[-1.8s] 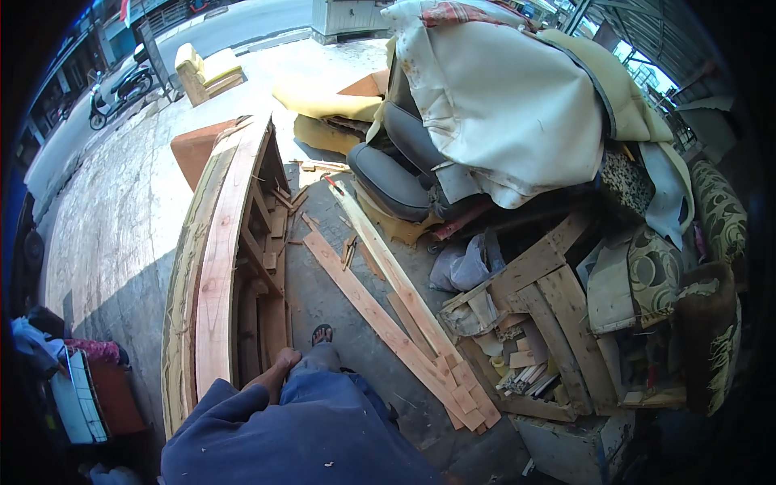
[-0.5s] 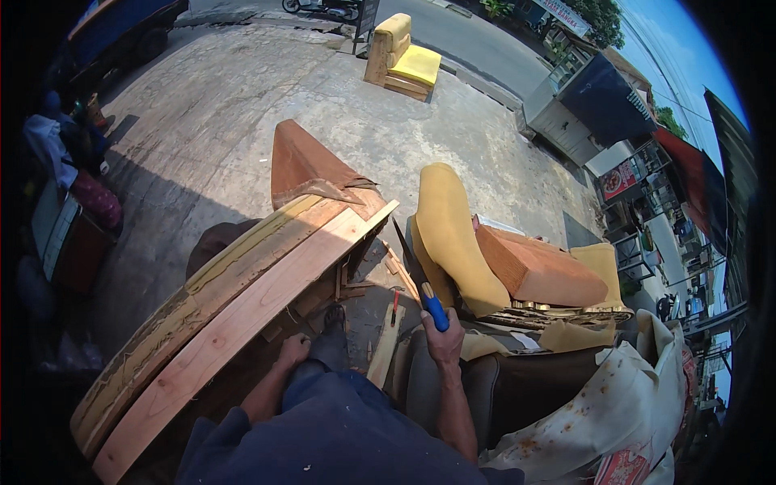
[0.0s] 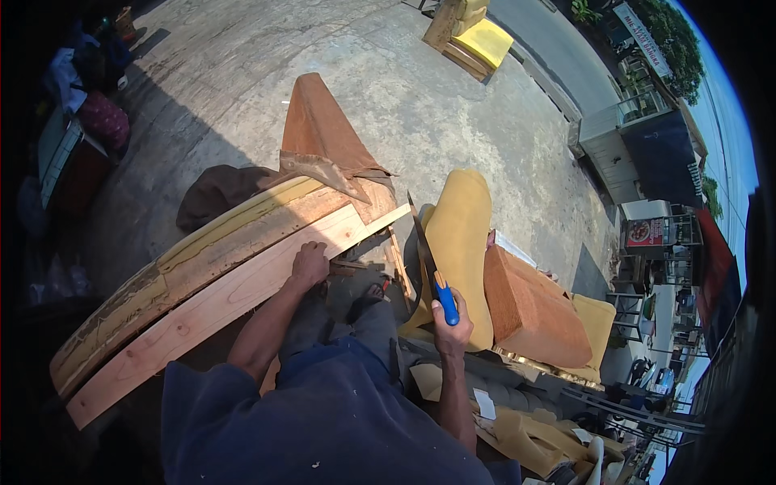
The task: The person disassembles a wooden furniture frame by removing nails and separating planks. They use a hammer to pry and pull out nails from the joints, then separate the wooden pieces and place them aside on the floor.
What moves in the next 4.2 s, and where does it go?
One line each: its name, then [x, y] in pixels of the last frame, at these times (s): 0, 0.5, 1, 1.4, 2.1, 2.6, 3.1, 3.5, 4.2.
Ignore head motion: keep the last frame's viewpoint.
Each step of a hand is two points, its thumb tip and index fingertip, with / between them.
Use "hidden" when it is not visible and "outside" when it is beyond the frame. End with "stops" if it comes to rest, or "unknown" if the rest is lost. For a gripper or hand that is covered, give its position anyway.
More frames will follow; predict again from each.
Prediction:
hand saw with blue handle: [434, 267] [456, 248] [463, 247] [442, 236] [451, 248] [451, 251] [442, 239] [443, 240] [420, 229]
left hand: [324, 259]/[323, 248] [334, 264]/[311, 234] [333, 264]/[309, 232] [320, 259]/[300, 229] [317, 266]/[295, 237] [318, 265]/[296, 236] [312, 255]/[295, 235] [307, 243]/[297, 228] [312, 262]/[295, 242]
right hand: [437, 302]/[451, 291] [475, 274]/[475, 261] [480, 269]/[476, 254] [469, 262]/[464, 248] [473, 270]/[467, 252] [470, 276]/[466, 255] [452, 268]/[450, 248] [461, 275]/[460, 255] [457, 267]/[452, 248]

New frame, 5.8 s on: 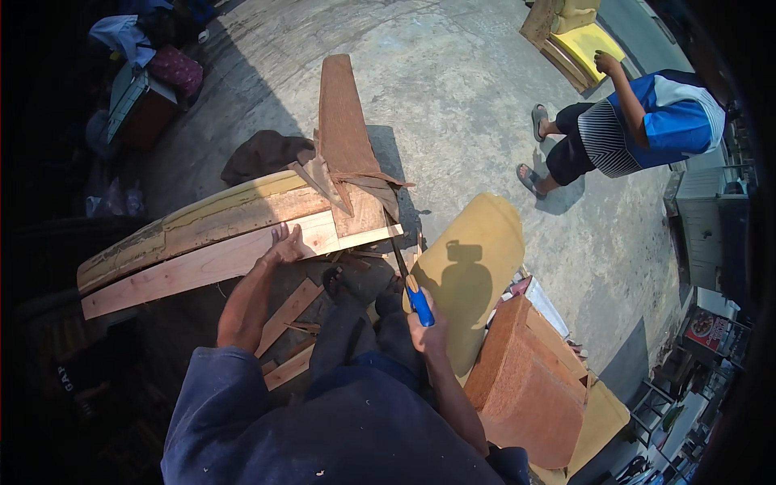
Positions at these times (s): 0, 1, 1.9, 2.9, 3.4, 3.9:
hand saw with blue handle: [405, 272] [408, 290] [387, 262] [415, 308] [390, 271] [392, 280]
right hand: [415, 336]/[421, 310] [417, 330]/[424, 304] [407, 309]/[414, 285] [421, 351]/[429, 324] [404, 319]/[411, 292] [417, 332]/[421, 305]

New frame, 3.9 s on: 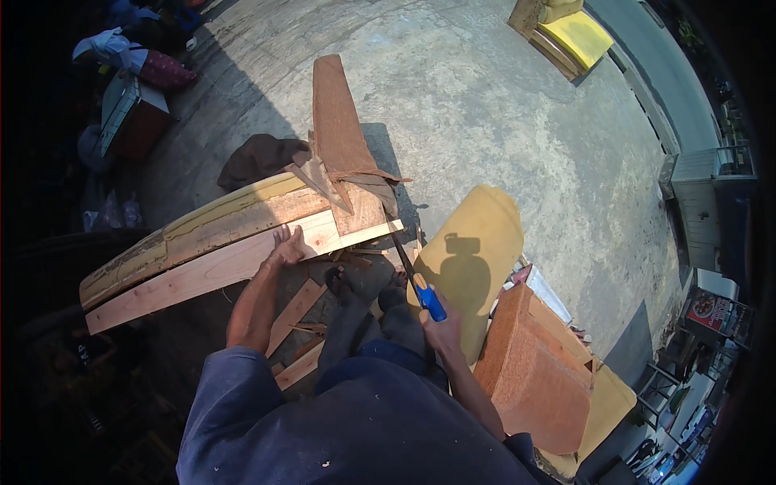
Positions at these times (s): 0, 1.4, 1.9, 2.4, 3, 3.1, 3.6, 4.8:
hand saw with blue handle: [411, 272] [312, 368] stops
wooden sofa frame with foam and brown armrest: [242, 234] [242, 234] [242, 234] [242, 234] [250, 285] [247, 288] [233, 252] [224, 252]
left hand: [304, 254]/[297, 230] [289, 335]/[290, 337] [254, 313]/[259, 308] [191, 312]/[201, 300] [164, 314]/[175, 300] [160, 311]/[173, 296] [155, 298]/[167, 287] [166, 290]/[178, 288]
right hand: [432, 325]/[437, 300] [383, 261]/[386, 254] [311, 282]/[312, 272] [232, 255]/[238, 250] [173, 212]/[190, 215] [173, 213]/[188, 215] [170, 212]/[189, 207] [174, 208]/[189, 207]

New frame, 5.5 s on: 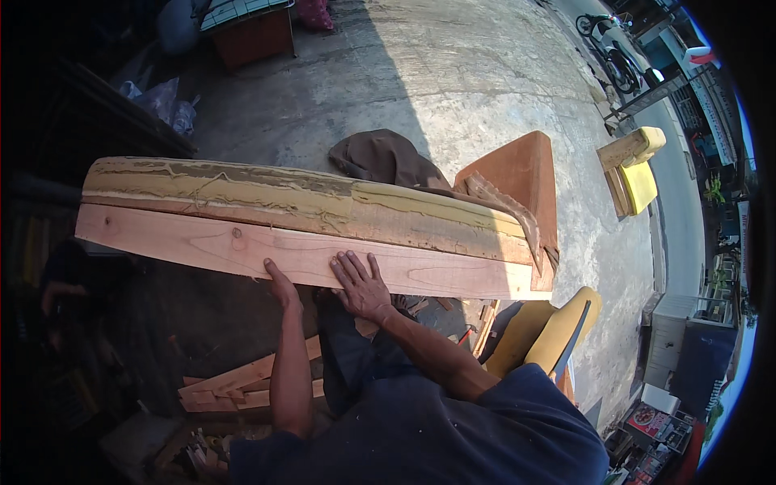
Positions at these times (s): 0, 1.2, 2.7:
wooden sofa frame with foam and brown armrest: [339, 233] [369, 241] [369, 241]
left hand: [269, 262]/[274, 265] [326, 281]/[340, 239] [348, 276]/[377, 268]
right hand: [336, 292]/[335, 262] [307, 363]/[316, 362] [166, 277]/[168, 278]

